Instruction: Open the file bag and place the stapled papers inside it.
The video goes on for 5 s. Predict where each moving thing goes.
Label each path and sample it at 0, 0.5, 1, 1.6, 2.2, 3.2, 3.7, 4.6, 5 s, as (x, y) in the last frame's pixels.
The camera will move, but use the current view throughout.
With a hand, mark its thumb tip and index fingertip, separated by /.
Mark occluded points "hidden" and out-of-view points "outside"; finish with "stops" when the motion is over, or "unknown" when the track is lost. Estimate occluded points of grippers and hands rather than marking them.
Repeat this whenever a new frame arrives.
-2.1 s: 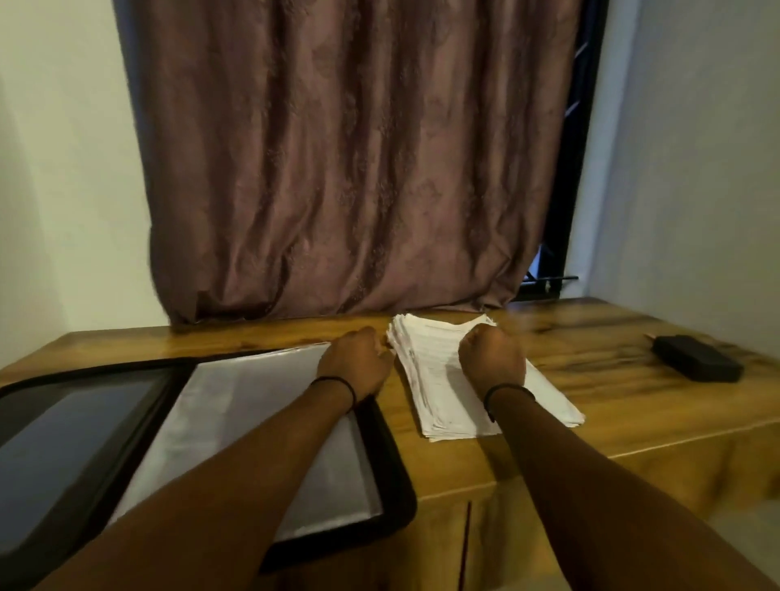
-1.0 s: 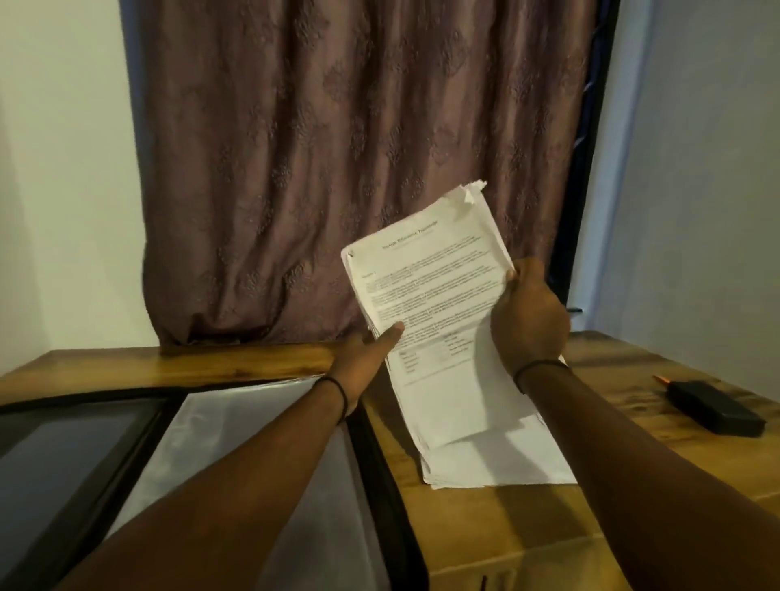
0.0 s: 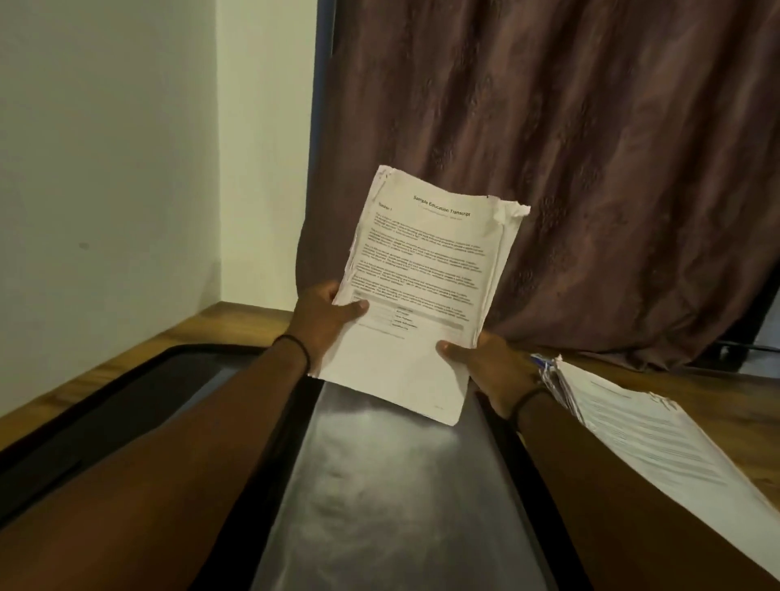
stapled printed papers: (417, 292) (471, 288) (461, 256) (445, 264) (417, 306) (416, 323) (415, 341) (409, 335) (402, 353)
clear plastic sleeve: (396, 487) (412, 454) (412, 452) (414, 456) (404, 457) (403, 444) (420, 439) stops
left hand: (369, 306)/(366, 292) (400, 379)/(392, 375) (392, 375)/(394, 363) (401, 364)/(396, 369) (395, 355)/(382, 360) (384, 352)/(351, 366) (426, 365)/(422, 370) (441, 372)/(433, 378) (451, 370)/(449, 373)
right hand: (437, 345)/(438, 329) (461, 333)/(467, 326) (447, 308)/(455, 299) (440, 311)/(445, 303) (433, 342)/(431, 333) (436, 356)/(433, 352) (438, 346)/(434, 349) (439, 354)/(430, 343) (438, 339)/(435, 344)

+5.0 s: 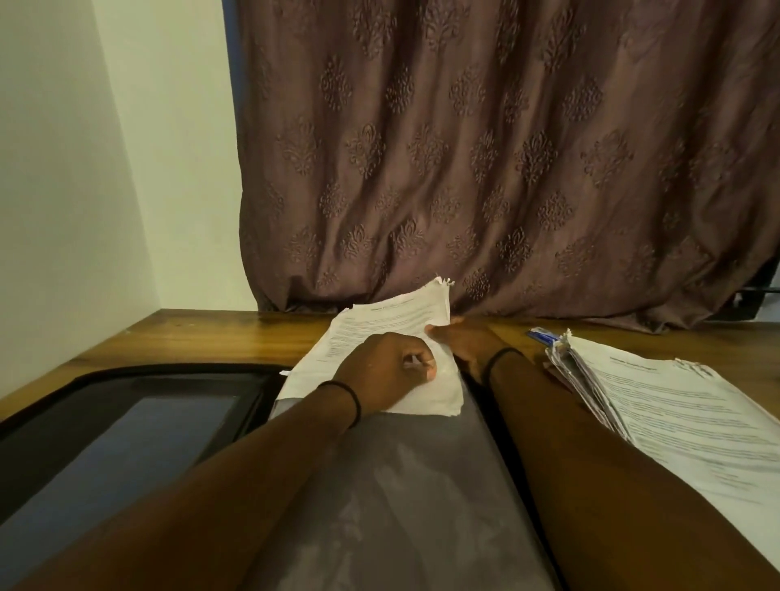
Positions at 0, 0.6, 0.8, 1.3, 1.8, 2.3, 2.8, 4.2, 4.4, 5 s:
stapled printed papers: (378, 347) (391, 346) (381, 356) (373, 367) (372, 377) (381, 383) (383, 395) (374, 442) (376, 461) (390, 466)
clear plastic sleeve: (396, 481) (378, 480) (391, 478) (389, 481) (392, 476) (400, 476) (403, 470) (375, 466) (376, 467) (391, 472)
left hand: (436, 365)/(435, 368) (403, 371)/(394, 376) (423, 369)/(421, 375) (415, 357)/(413, 364) (417, 353)/(413, 360) (442, 357)/(437, 367) (451, 337)/(443, 340) (403, 356)/(388, 368) (396, 343)/(386, 356) (397, 358)/(392, 370)
right hand: (419, 326)/(417, 332) (419, 342)/(408, 337) (422, 332)/(415, 332) (426, 353)/(414, 342) (430, 347)/(421, 347) (430, 344)/(431, 343) (435, 334)/(433, 334) (421, 349)/(433, 354) (418, 331)/(422, 351) (440, 347)/(440, 376)

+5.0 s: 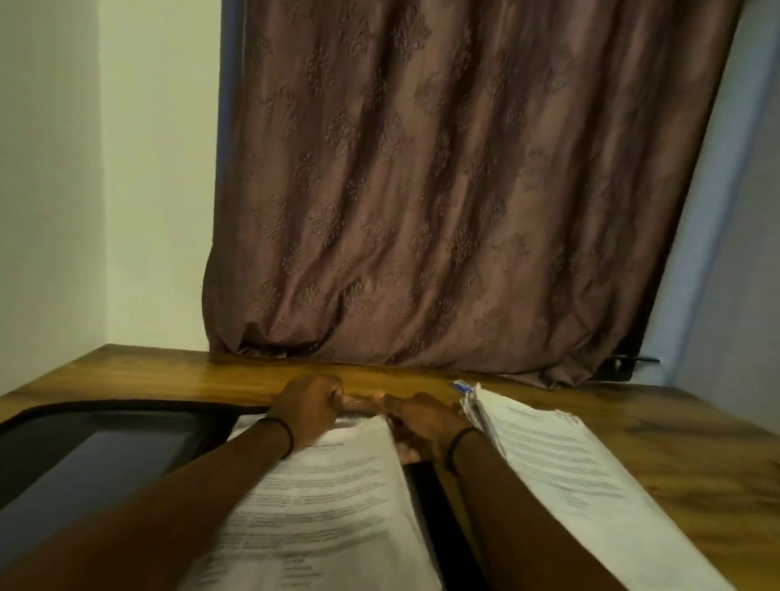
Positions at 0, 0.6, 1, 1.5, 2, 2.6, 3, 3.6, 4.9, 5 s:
stapled printed papers: (323, 506) (149, 489) outside (2, 510) stops
stapled printed papers: (573, 475) (573, 475) (573, 475) (573, 475) (573, 475) (554, 482) (560, 480) (532, 332) (360, 325) (363, 322)
clear plastic sleeve: (323, 512) (147, 508) outside (2, 510) stops
clear plastic sleeve: hidden (298, 535) (298, 535) (298, 535) (298, 535) (298, 535) (298, 535) (298, 535) (305, 516) (308, 518)
left hand: (338, 402)/(333, 412) (129, 278)/(133, 369) outside (201, 426)/(182, 444) (508, 442)/(493, 465) (516, 451)/(499, 440) (518, 446)/(498, 442) (489, 356)/(481, 349) (307, 420)/(295, 410) (308, 422)/(302, 409)
right hand: (374, 393)/(372, 418) (180, 331)/(145, 366) outside (255, 409)/(234, 426) (587, 461)/(585, 470) (626, 485)/(630, 476) (630, 468)/(634, 470) (617, 330)/(613, 338) (370, 367)/(372, 361) (374, 363)/(375, 357)

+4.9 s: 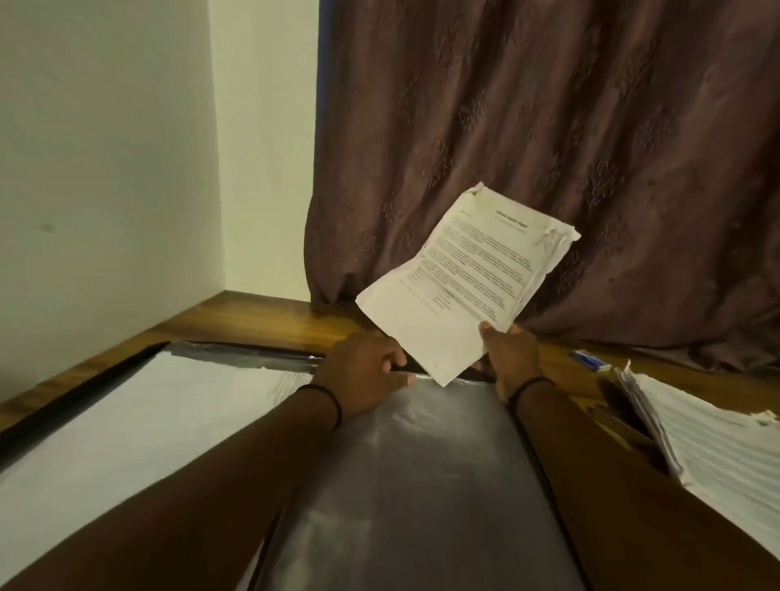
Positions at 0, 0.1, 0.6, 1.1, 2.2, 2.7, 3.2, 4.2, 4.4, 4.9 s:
stapled printed papers: (469, 278) (474, 274) (490, 268) (465, 251) (438, 297) (426, 315) (420, 327) (422, 375) (423, 374) (424, 388)
clear plastic sleeve: (420, 481) (422, 483) (436, 489) (439, 486) (418, 491) (415, 497) (432, 504) (432, 503) (433, 499) (428, 509)
left hand: (414, 376)/(401, 365) (414, 379)/(407, 365) (426, 372)/(431, 379) (428, 352)/(431, 355) (386, 353)/(348, 363) (417, 375)/(399, 375) (435, 373)/(427, 374) (447, 374)/(439, 375) stops
right hand: (479, 326)/(480, 319) (484, 322)/(485, 315) (497, 320)/(497, 314) (484, 302)/(481, 296) (476, 333)/(469, 325) (460, 344)/(453, 332) (464, 355)/(451, 344) (468, 349)/(461, 350) (470, 350)/(467, 352) (466, 342)/(459, 350)

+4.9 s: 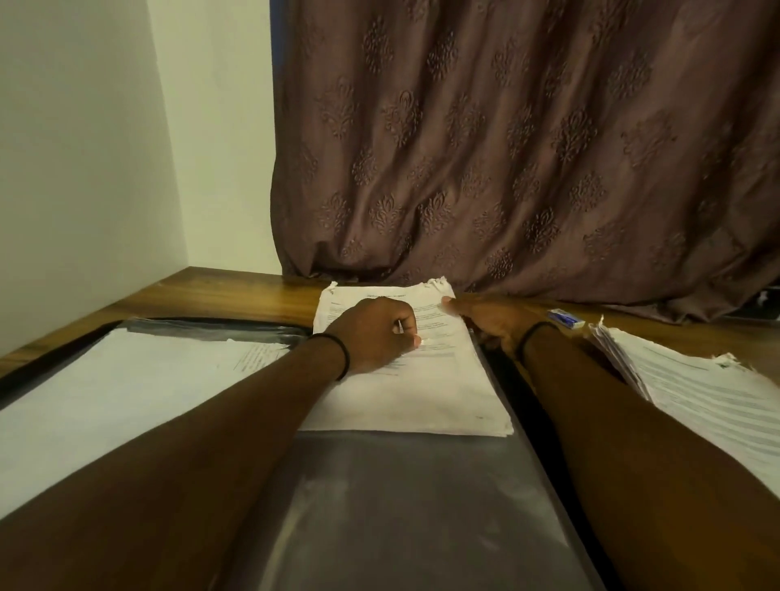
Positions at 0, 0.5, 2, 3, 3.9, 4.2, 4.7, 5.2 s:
stapled printed papers: (402, 353) (396, 375) (393, 454) (243, 381) (78, 410) stops
stapled printed papers: (713, 402) (713, 402) (713, 402) (713, 402) (713, 402) (718, 434) (652, 241) (421, 250)
clear plastic sleeve: (408, 469) (397, 459) (393, 454) (243, 381) (78, 410) stops
left hand: (420, 337)/(411, 340) (414, 336)/(405, 341) (389, 311)/(394, 317) (54, 98)/(94, 217) (676, 394)/(645, 424) (702, 427)/(647, 409) (633, 278)/(597, 255) (372, 236)/(369, 204)
right hand: (442, 305)/(436, 313) (437, 315)/(439, 326) (452, 305)/(448, 320) (214, 253)/(210, 291) outside outside (763, 262)/(743, 248) (455, 279)/(466, 252)

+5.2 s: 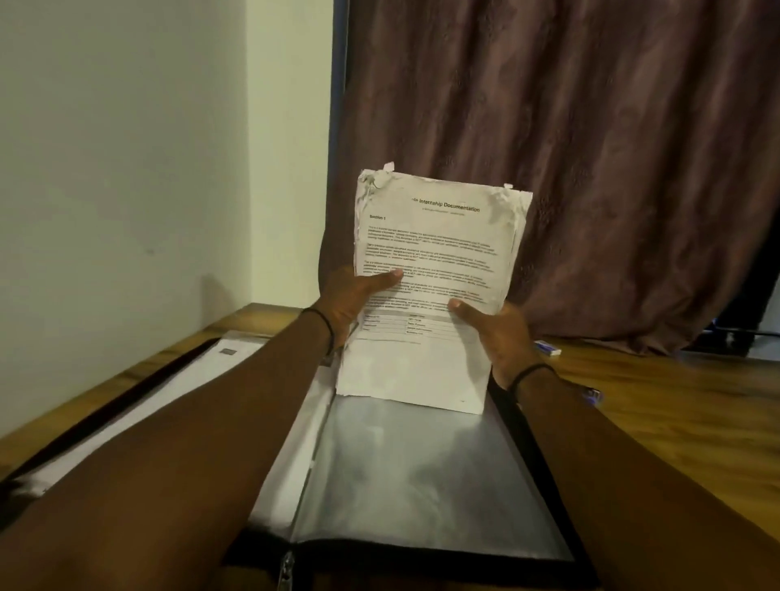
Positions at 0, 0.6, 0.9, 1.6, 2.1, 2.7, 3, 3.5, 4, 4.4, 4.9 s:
stapled printed papers: (429, 290) (431, 253) (458, 258) (489, 242) (425, 295) (432, 302) (437, 303) (420, 318) (420, 333) (421, 330) (417, 350)
clear plastic sleeve: (420, 469) (420, 469) (423, 444) (419, 443) (418, 437) (408, 447) (404, 453) (400, 458) (408, 458) (403, 448) (413, 454)
left hand: (399, 281)/(398, 262) (372, 265)/(351, 258) (417, 357)/(402, 359) (405, 340)/(408, 345) (413, 330)/(409, 329) (390, 322)/(375, 325) (399, 343)/(367, 350) (420, 353)/(390, 346) (437, 354)/(432, 355) (432, 350)/(417, 354) (449, 358)/(443, 359)
right hand: (449, 307)/(457, 291) (440, 307)/(442, 300) (447, 309)/(449, 305) (469, 297)/(476, 295) (436, 329)/(434, 319) (446, 341)/(444, 332) (450, 344)/(446, 332) (439, 348)/(432, 338) (448, 341)/(442, 343) (452, 343)/(445, 340) (446, 322)/(450, 341)

